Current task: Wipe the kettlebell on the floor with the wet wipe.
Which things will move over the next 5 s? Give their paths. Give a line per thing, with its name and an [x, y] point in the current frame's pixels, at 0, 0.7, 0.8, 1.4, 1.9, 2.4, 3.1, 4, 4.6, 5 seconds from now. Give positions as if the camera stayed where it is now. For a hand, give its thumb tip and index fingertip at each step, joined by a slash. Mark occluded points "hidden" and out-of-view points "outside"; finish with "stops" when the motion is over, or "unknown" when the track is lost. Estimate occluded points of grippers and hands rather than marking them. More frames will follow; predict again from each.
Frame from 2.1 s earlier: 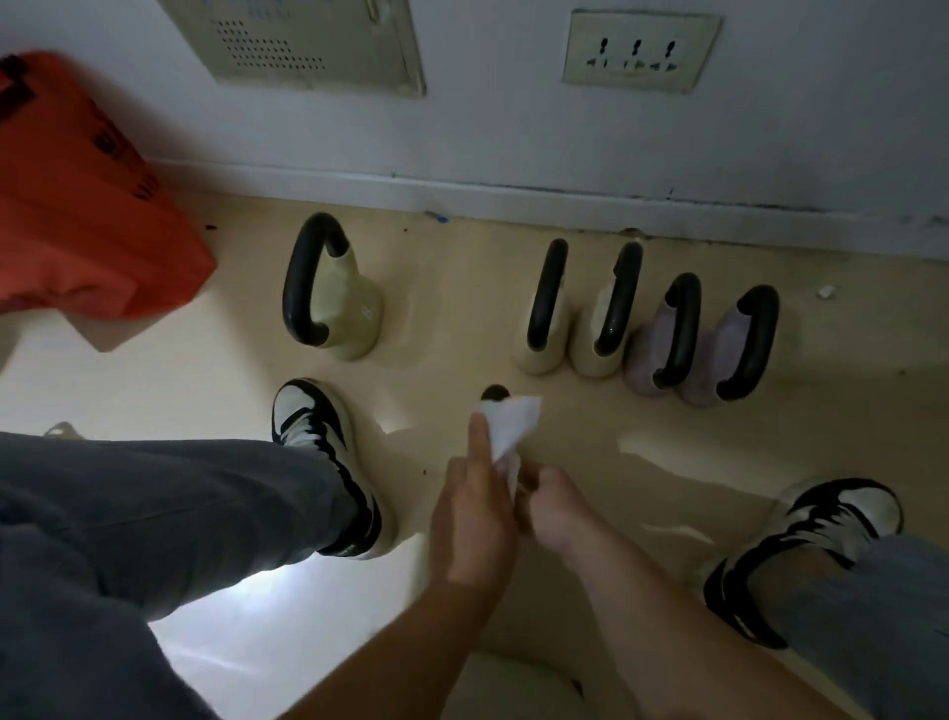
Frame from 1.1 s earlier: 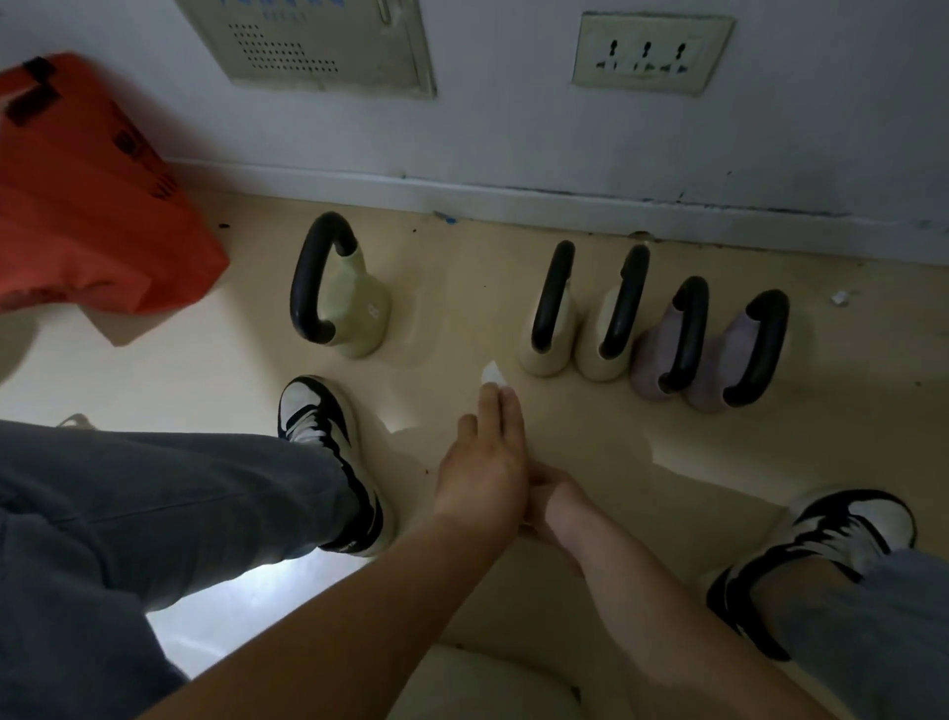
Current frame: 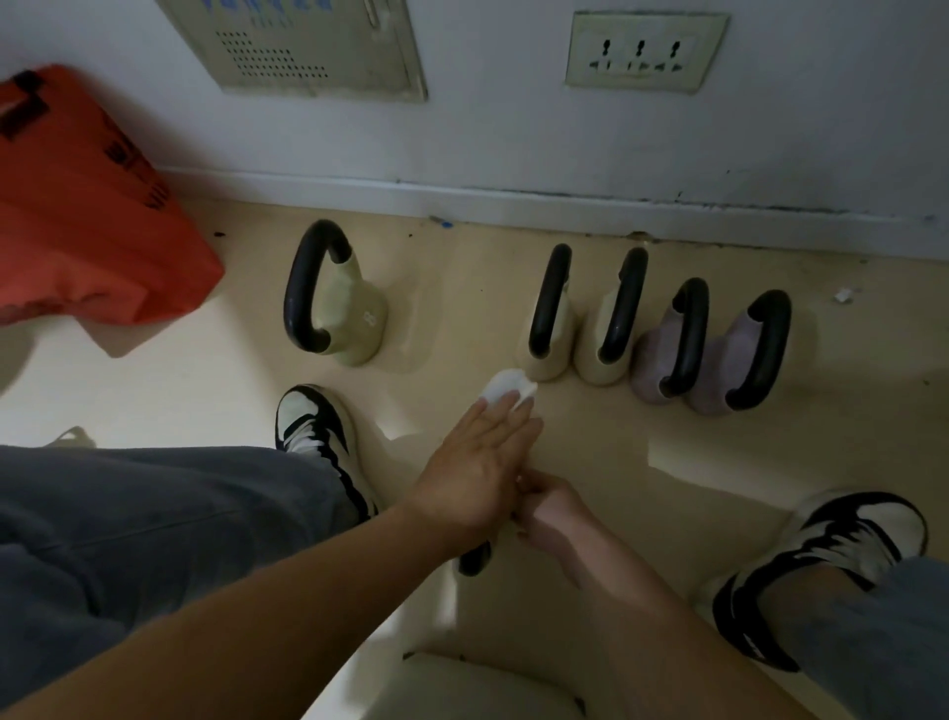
white wet wipe: [509, 386] [481, 396] [483, 412] [490, 510] [511, 394] [489, 405] hidden [509, 480] [499, 327] [486, 363]
pale green kettlebell with black handle: [480, 542] [505, 442] [496, 446] [490, 462] [476, 530] [477, 555] [483, 514] [493, 451] [486, 481] [482, 493]
left hand: [522, 468]/[536, 420] [500, 444]/[505, 407] [484, 441]/[499, 443] [454, 432]/[479, 475] [519, 462]/[500, 443] [488, 492]/[485, 481] [495, 462]/[503, 461] [465, 417]/[490, 436] [492, 336]/[496, 329] [515, 408]/[513, 410]
right hand: [512, 494]/[498, 487] [497, 481]/[489, 489] [494, 481]/[487, 492] [493, 476]/[494, 480] [513, 500]/[492, 482] [514, 493]/[500, 490] [514, 484]/[497, 475] [511, 497]/[491, 485] [498, 464]/[489, 457] [528, 502]/[497, 466]

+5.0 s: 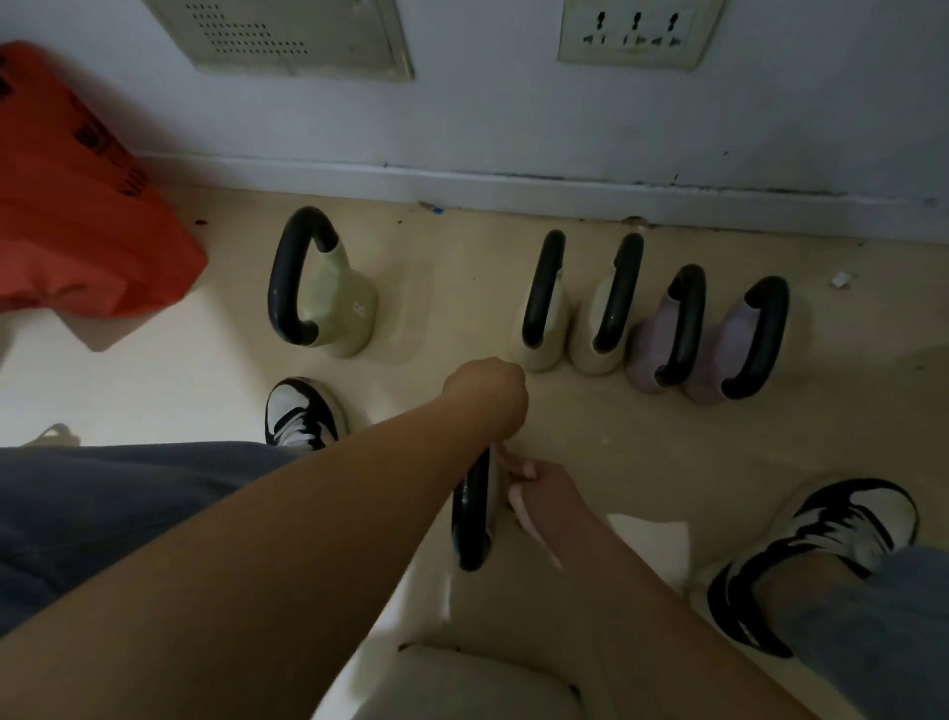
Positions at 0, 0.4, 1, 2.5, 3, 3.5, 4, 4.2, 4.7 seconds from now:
white wet wipe: [478, 356] [467, 390] [462, 397] [496, 406] [509, 428] [488, 487] [476, 431] [473, 440] [464, 461]
pale green kettlebell with black handle: [476, 487] [477, 484] [477, 478] [497, 540] [483, 543] [489, 456] [488, 441] [490, 447] [504, 459]
left hand: [508, 400]/[507, 402] [497, 450]/[496, 448] [456, 364]/[450, 361] [496, 432]/[476, 392] [503, 452]/[485, 383] [490, 497]/[482, 425] [495, 457]/[447, 410] [488, 416]/[453, 376] [481, 507]/[474, 428]

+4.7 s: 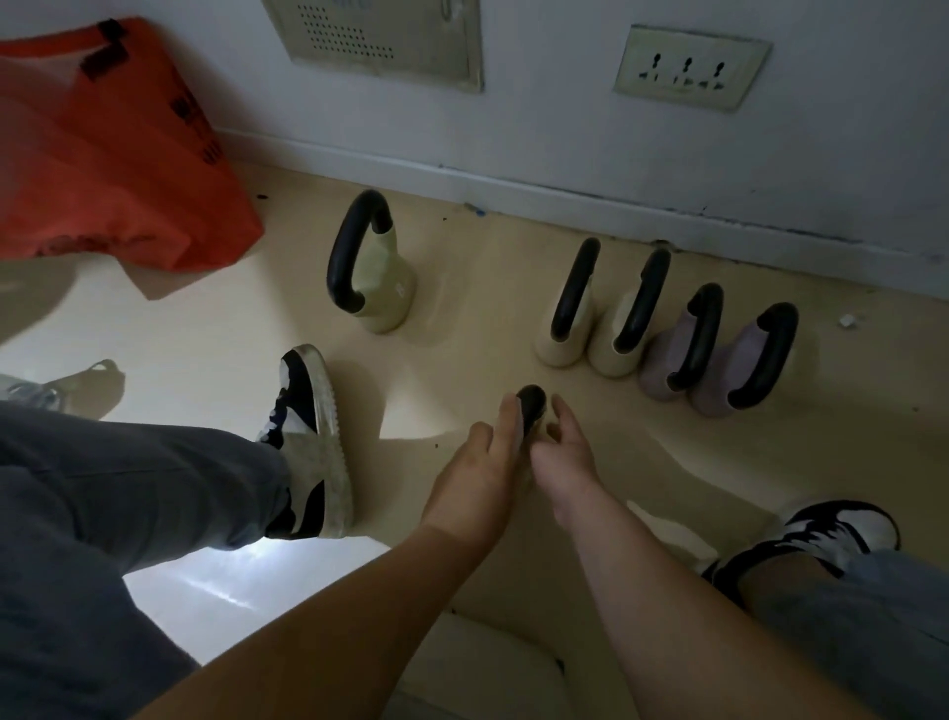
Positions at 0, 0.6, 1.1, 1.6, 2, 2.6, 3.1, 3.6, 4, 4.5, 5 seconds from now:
white wet wipe: [492, 423] [479, 445] [460, 446] [474, 442] [533, 434] [559, 420] [470, 457] [557, 439] [528, 457] [584, 449] [485, 473]
pale green kettlebell with black handle: [526, 428] [516, 452] [540, 440] [545, 442] [536, 439] [547, 437] [502, 458] [450, 586] [450, 586] [478, 502] [404, 544]
left hand: [499, 468]/[505, 393] [464, 423]/[475, 447] [553, 423]/[554, 419] [550, 425]/[551, 409] [524, 431]/[528, 429] [556, 431]/[553, 404] [468, 442]/[494, 467] [555, 435]/[549, 430] [532, 443]/[529, 435] [450, 485]/[456, 507] [460, 514]/[465, 512]
right hand: [523, 434]/[552, 394] [566, 456]/[577, 423] [560, 437]/[569, 427] [551, 433]/[570, 423] [555, 443]/[572, 423] [557, 434]/[570, 422] [546, 439]/[555, 401] [619, 392]/[550, 423] [539, 419]/[535, 421] [593, 445]/[575, 453] [525, 473]/[499, 478]

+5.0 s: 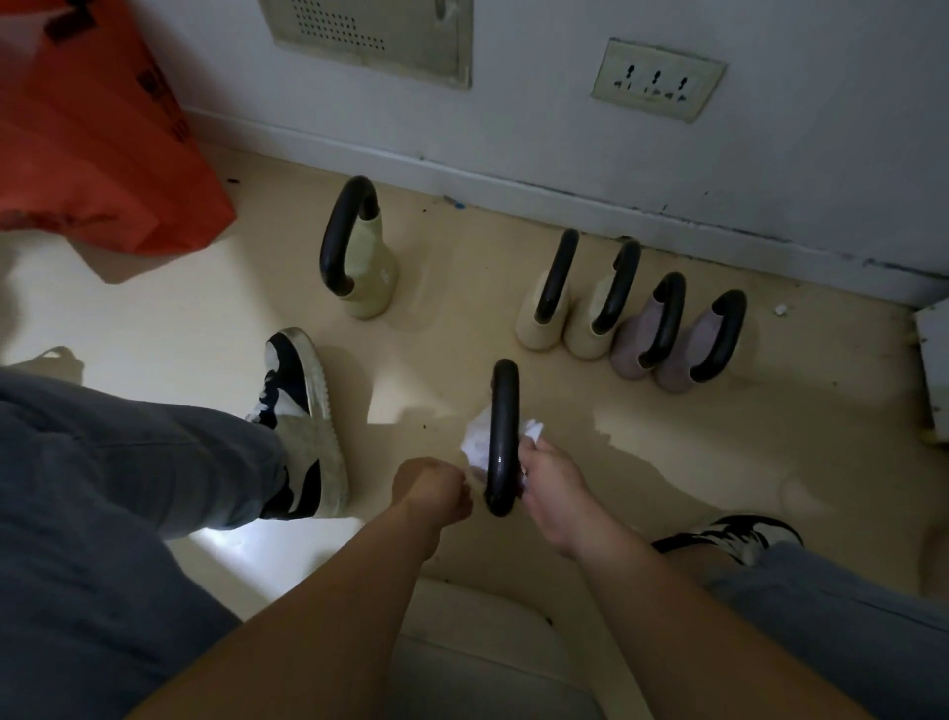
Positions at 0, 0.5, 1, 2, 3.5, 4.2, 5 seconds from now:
white wet wipe: [483, 442] [522, 462] [530, 450] [499, 398] hidden hidden [504, 422]
pale green kettlebell with black handle: [501, 438] [501, 438] [501, 438] [501, 438] [545, 415] [537, 459] [533, 417]
left hand: [461, 481]/[466, 479] [459, 476]/[464, 470] [453, 486]/[460, 487] [420, 325]/[494, 370] [529, 373]/[523, 375] [520, 393]/[513, 370] [482, 443]/[494, 414]
right hand: [521, 440]/[496, 446] [514, 488]/[487, 471] [513, 461]/[490, 475] [518, 360]/[512, 368] [545, 415]/[531, 421] [526, 415]/[508, 427] [524, 428]/[536, 409]

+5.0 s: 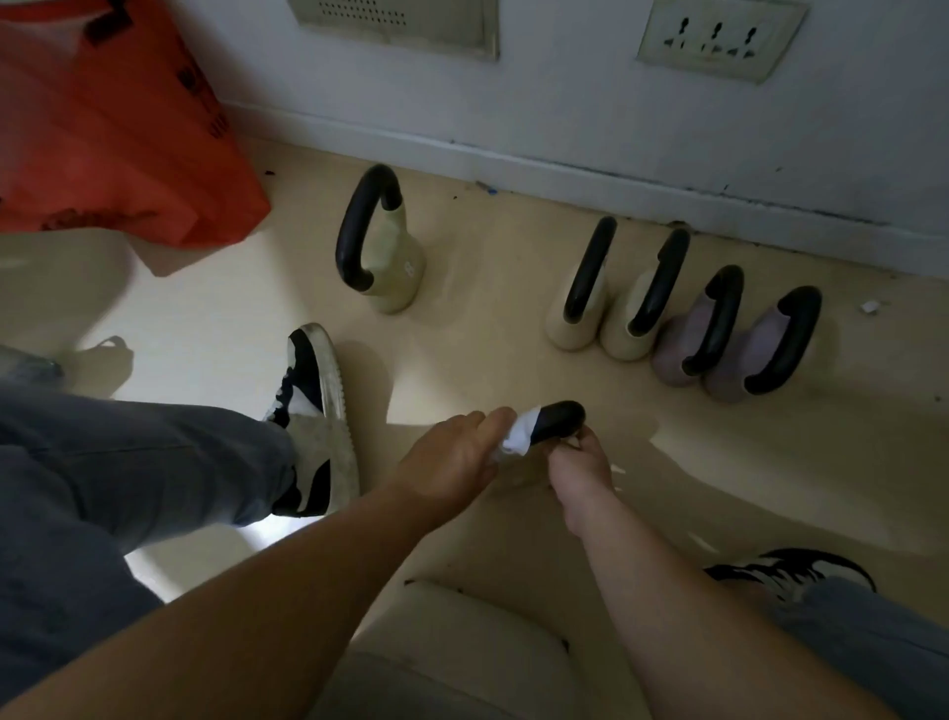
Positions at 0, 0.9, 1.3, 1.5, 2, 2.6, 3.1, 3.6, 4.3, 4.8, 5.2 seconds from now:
white wet wipe: [517, 434] [465, 459] [444, 449] [445, 450] [410, 391] [421, 415] [416, 369] [467, 333] [507, 419] [552, 419] [533, 409]
pale green kettlebell with black handle: [534, 442] [509, 454] [507, 458] [510, 456] [490, 417] [495, 415] [495, 416] [502, 417] [508, 433] [516, 453] [507, 442]
left hand: [492, 456]/[507, 425] [469, 478]/[442, 451] [453, 496]/[461, 461] [466, 473]/[466, 458] [441, 394]/[428, 388] [376, 397]/[391, 418] [404, 421]/[403, 366] [447, 361]/[469, 348] [500, 378]/[511, 392] [536, 407]/[553, 430] [511, 412]/[534, 416]
right hand: [542, 439]/[559, 418] [545, 447]/[562, 418] [551, 452]/[568, 422] [551, 454]/[570, 418] [520, 380]/[534, 381] [524, 375]/[545, 376] [523, 380]/[543, 381] [524, 382]/[548, 383] [521, 425]/[545, 410] [549, 401]/[524, 426] [528, 377]/[513, 391]

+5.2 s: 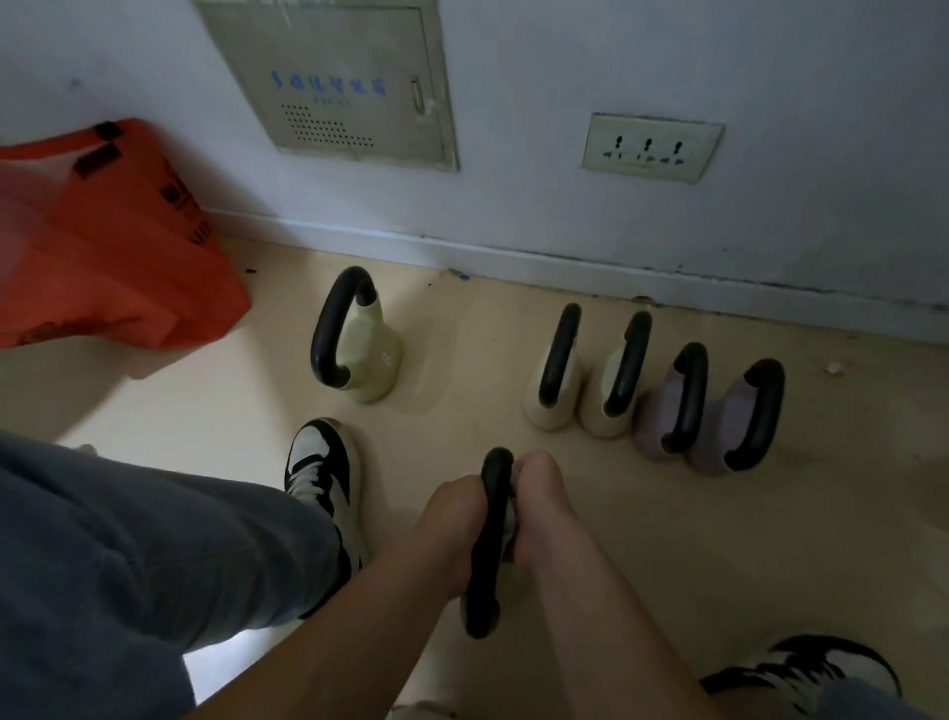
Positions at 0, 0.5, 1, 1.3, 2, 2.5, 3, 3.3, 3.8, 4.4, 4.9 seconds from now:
white wet wipe: [512, 512] [525, 324] [527, 295] [417, 343] [281, 302] [360, 347] [409, 428] [439, 480] [533, 587] [491, 455] [561, 453]
pale green kettlebell with black handle: [491, 540] [481, 387] [487, 352] [500, 352] stops
pale green kettlebell with black handle: [357, 340] [357, 340] [357, 340] [357, 340] [357, 340] [357, 337] [391, 416] [461, 480] [541, 529] [558, 575] [534, 552]
left hand: [489, 516]/[513, 520] [490, 336]/[503, 340] [495, 303]/[508, 308] [415, 304]/[406, 326] [261, 298]/[266, 310] [324, 311]/[340, 321] [383, 411]/[399, 414] [451, 483]/[453, 489] [527, 528]/[537, 531] [551, 496]/[547, 457] [563, 463]/[555, 467]
right hand: [505, 475]/[489, 495] [487, 364]/[493, 345] [501, 316]/[489, 309] [461, 307]/[454, 291] [397, 351]/[379, 340] [379, 357]/[380, 348] [412, 408]/[394, 425] [460, 449]/[444, 478] [524, 454]/[510, 486] [549, 516]/[533, 519] [551, 544]/[549, 543]

